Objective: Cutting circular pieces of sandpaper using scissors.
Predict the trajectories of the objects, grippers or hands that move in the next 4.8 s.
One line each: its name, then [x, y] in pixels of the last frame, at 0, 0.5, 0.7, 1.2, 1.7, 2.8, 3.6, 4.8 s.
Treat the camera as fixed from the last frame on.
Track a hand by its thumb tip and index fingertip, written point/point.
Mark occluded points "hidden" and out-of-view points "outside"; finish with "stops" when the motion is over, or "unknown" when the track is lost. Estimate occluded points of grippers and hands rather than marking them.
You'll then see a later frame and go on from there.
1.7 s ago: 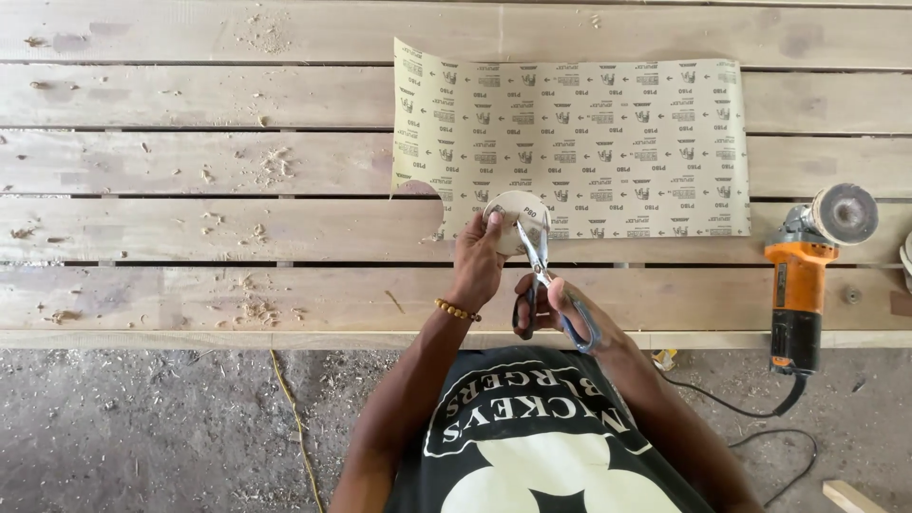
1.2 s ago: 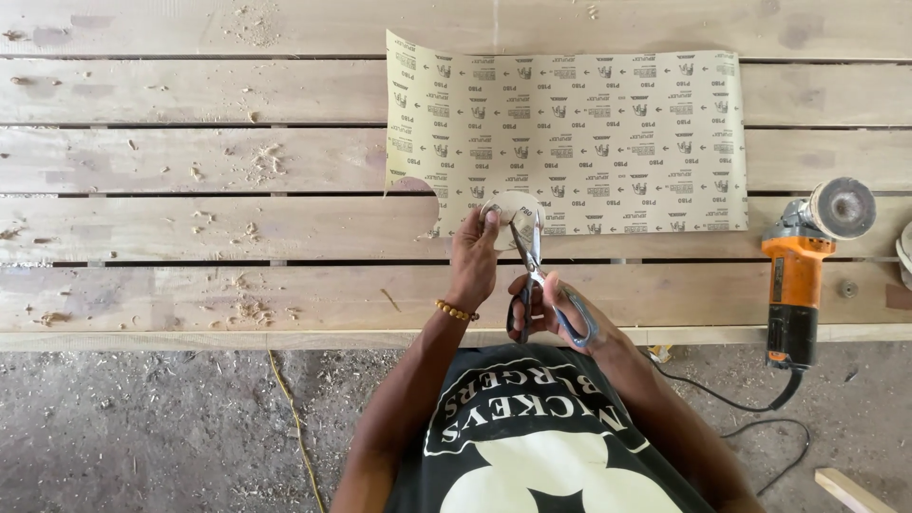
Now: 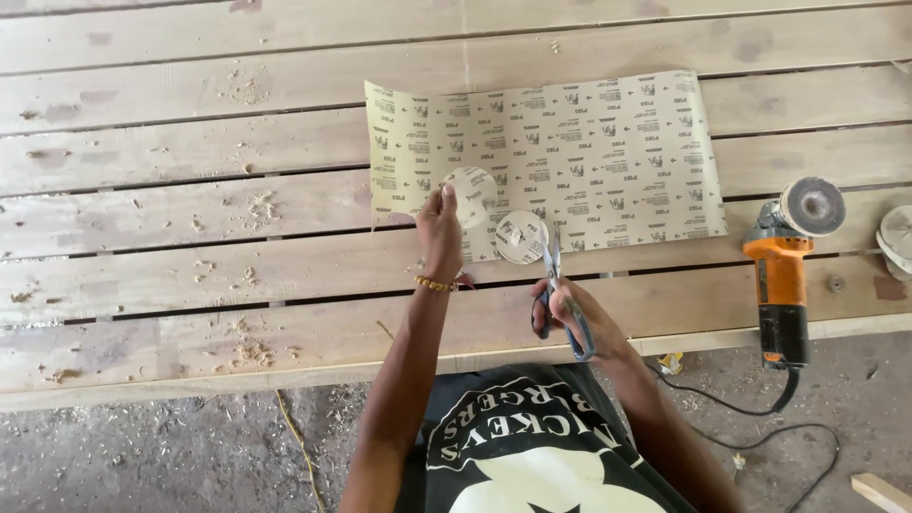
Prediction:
blue-handled scissors: [554, 276] [529, 259] [527, 257] [529, 260] [530, 262] [539, 258] [522, 257] [523, 257]
round sandpaper disc: [467, 197] [502, 199] [499, 199] [501, 201] [499, 209] [472, 193] [489, 193] [498, 204]
left hand: [450, 186]/[464, 195] [482, 191]/[485, 191] [480, 183]/[488, 184] [473, 187]/[486, 199] [474, 194]/[488, 206] [460, 176]/[451, 172] [477, 180]/[478, 182] [475, 187]/[488, 197]
right hand: [552, 294]/[529, 298] [526, 288]/[518, 285] [527, 286]/[517, 281] [516, 301]/[520, 285] [523, 303]/[523, 283] [525, 295]/[519, 269] [515, 293]/[510, 276] [510, 295]/[515, 280]

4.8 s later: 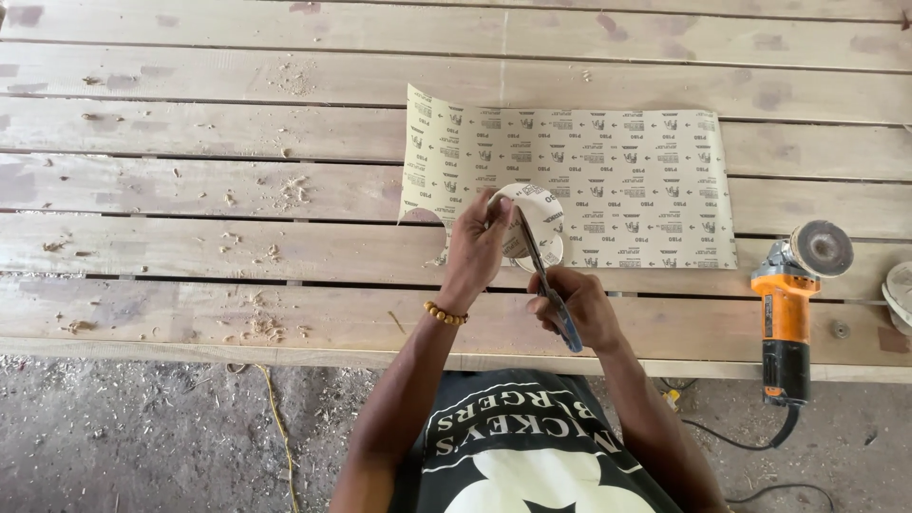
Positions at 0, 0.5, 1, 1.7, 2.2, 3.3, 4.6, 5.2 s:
round sandpaper disc: [524, 218] [511, 201] [516, 201] [524, 211] [529, 213] [503, 202] [495, 203] [508, 198]
left hand: [505, 200]/[515, 210] [508, 190]/[489, 181] [493, 187]/[504, 189] [499, 196]/[510, 203] [505, 196]/[515, 199] [505, 191]/[490, 191] [493, 194]/[477, 194] [511, 199]/[494, 188]

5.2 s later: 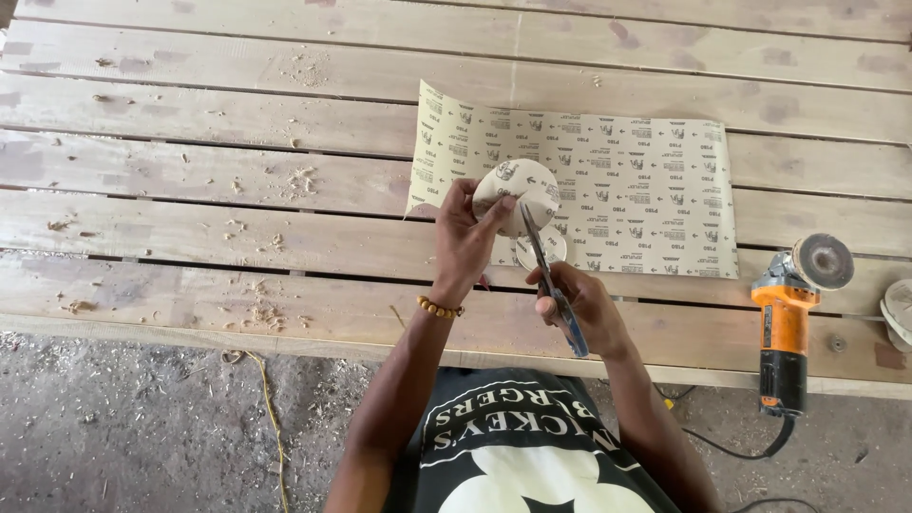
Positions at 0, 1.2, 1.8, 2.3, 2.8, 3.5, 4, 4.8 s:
round sandpaper disc: [516, 197] [520, 209] [525, 214] [529, 215] [536, 210] [529, 225] [517, 210] [515, 209]
left hand: [519, 198]/[502, 187] [498, 195]/[505, 214] [505, 201]/[512, 211] [509, 206]/[514, 212] [506, 203]/[509, 206] [510, 203]/[512, 210] [514, 204]/[506, 196] [495, 195]/[499, 203]

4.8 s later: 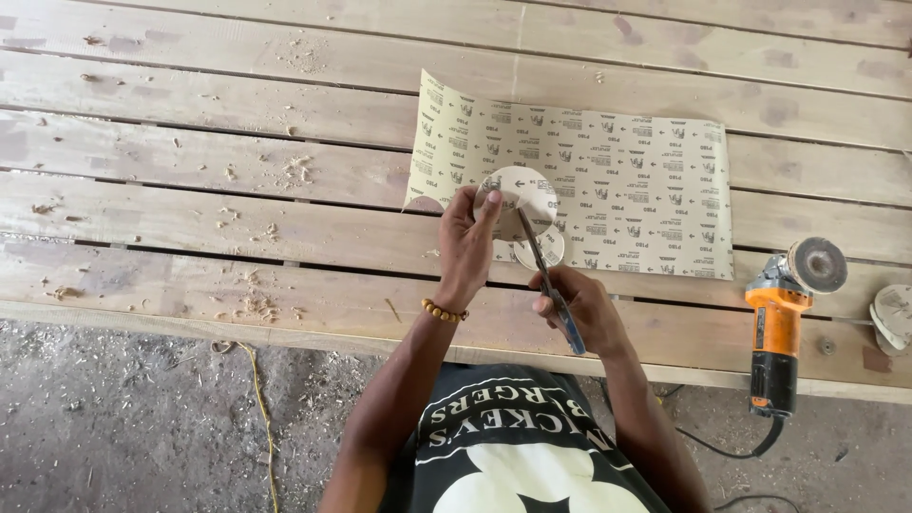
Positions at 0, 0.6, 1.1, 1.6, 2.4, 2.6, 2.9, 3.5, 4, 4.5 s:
blue-handled scissors: [544, 272] [543, 267] [542, 265] [543, 329] [743, 382] [901, 428] [755, 368] [521, 249] [486, 244] [481, 249]
large printed sandpaper sheet: [573, 185] [573, 185] [573, 185] [573, 185] [573, 185] [573, 185] [573, 185] [606, 212] [597, 217] [594, 219]
round sandpaper disc: [516, 204] [521, 207] [524, 211] [490, 266] [707, 332] outside hidden hidden hidden hidden
clear plastic disc template: [539, 248] [539, 248] [539, 248] [539, 248] [546, 271] [555, 254] [469, 211] [498, 256] [476, 255] [473, 257]
left hand: [497, 190]/[501, 198] [504, 195]/[507, 204] [506, 198]/[510, 208] [477, 241]/[479, 247] [535, 288]/[532, 246] [527, 249]/[525, 244] [443, 204]/[441, 208] [476, 279]/[455, 256] [460, 280]/[447, 271] [458, 283]/[449, 275]
right hand: [532, 303]/[534, 288] [527, 296]/[529, 282] [523, 298]/[534, 285] [528, 358]/[534, 329] [757, 358]/[764, 354] [910, 402]/[911, 391] [782, 343]/[767, 340] [505, 256]/[516, 246] [484, 256]/[494, 250] [485, 255]/[489, 249]

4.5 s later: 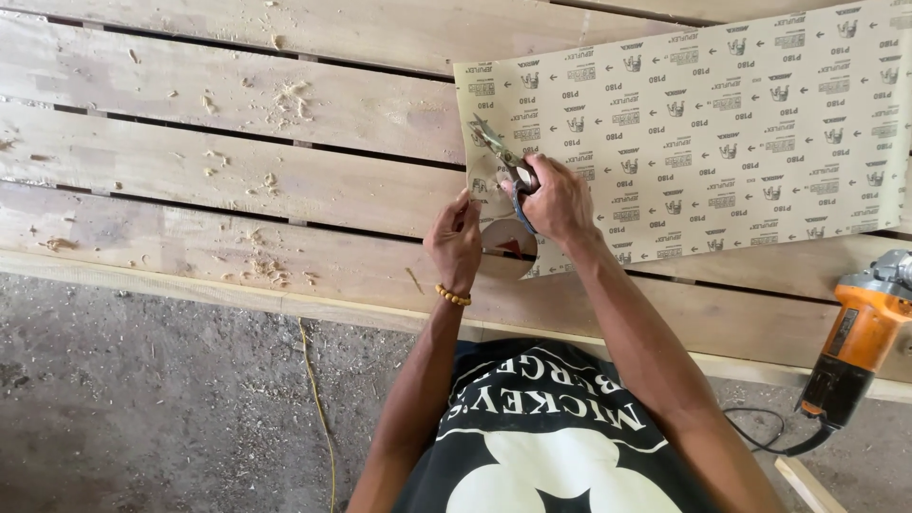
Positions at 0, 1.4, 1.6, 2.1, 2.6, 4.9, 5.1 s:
blue-handled scissors: [509, 164] [501, 179] [499, 177] [497, 173] [585, 246] hidden [699, 238]
large printed sandpaper sheet: [681, 140] [680, 143] [681, 143] [689, 144] [714, 145] [556, 290] [556, 290]
clear plastic disc template: [494, 185] [494, 188] [493, 188] [493, 186] [526, 214] [575, 319] [575, 319]
left hand: [476, 203]/[466, 191] [473, 204]/[467, 194] [474, 204]/[467, 194] [474, 203]/[457, 187] [501, 229]/[494, 207] [458, 409]/[467, 400] [464, 415]/[479, 415]
right hand: [513, 173]/[520, 164] [509, 197]/[513, 166] [508, 195]/[509, 163] [503, 198]/[510, 162] [552, 260]/[572, 246] unknown

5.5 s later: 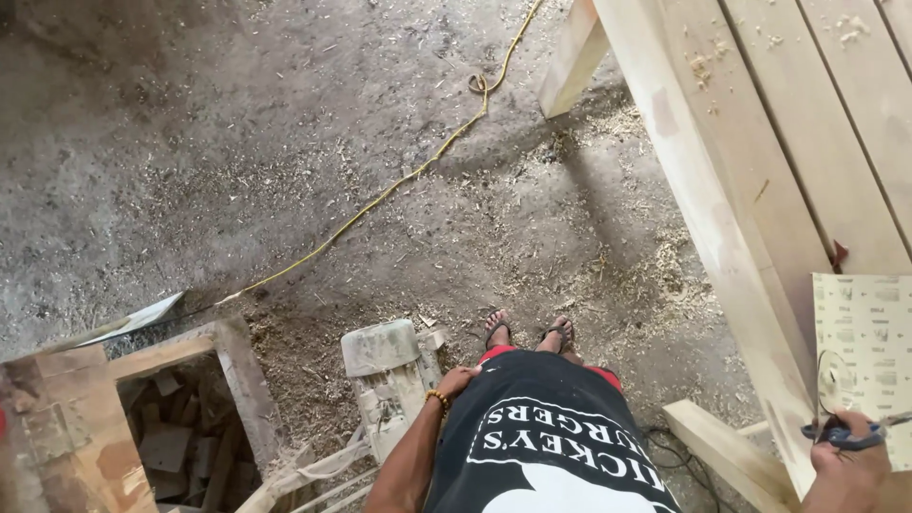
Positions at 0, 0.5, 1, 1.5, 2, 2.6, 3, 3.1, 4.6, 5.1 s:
blue-handled scissors: [855, 430] [846, 456] [845, 359] [886, 334] [836, 378] [849, 365] [896, 399] [897, 385] [823, 331] [813, 328]
large printed sandpaper sheet: [866, 356] [866, 356] outside outside outside outside outside outside outside outside
clear plastic disc template: [838, 380] [838, 380] [838, 380] [830, 277] [825, 289] [854, 317] [833, 306] [825, 305] [846, 282] [850, 286]
left hand: [485, 365]/[483, 375] [473, 389]/[469, 407] [728, 294]/[708, 287] [863, 272]/[825, 268] [832, 280]/[843, 273] [892, 310]/[867, 312] [882, 299]/[826, 285] [878, 297]/[817, 284] [887, 282]/[855, 261] [900, 287]/[865, 270]
right hand: [842, 420]/[844, 408] [810, 428]/[827, 394] [808, 344]/[824, 343] [866, 314]/[871, 326] [845, 353]/[808, 348] [866, 344]/[825, 342] [889, 357]/[892, 384] [903, 356]/[894, 378] [848, 320]/[798, 316] [839, 311]/[787, 316]

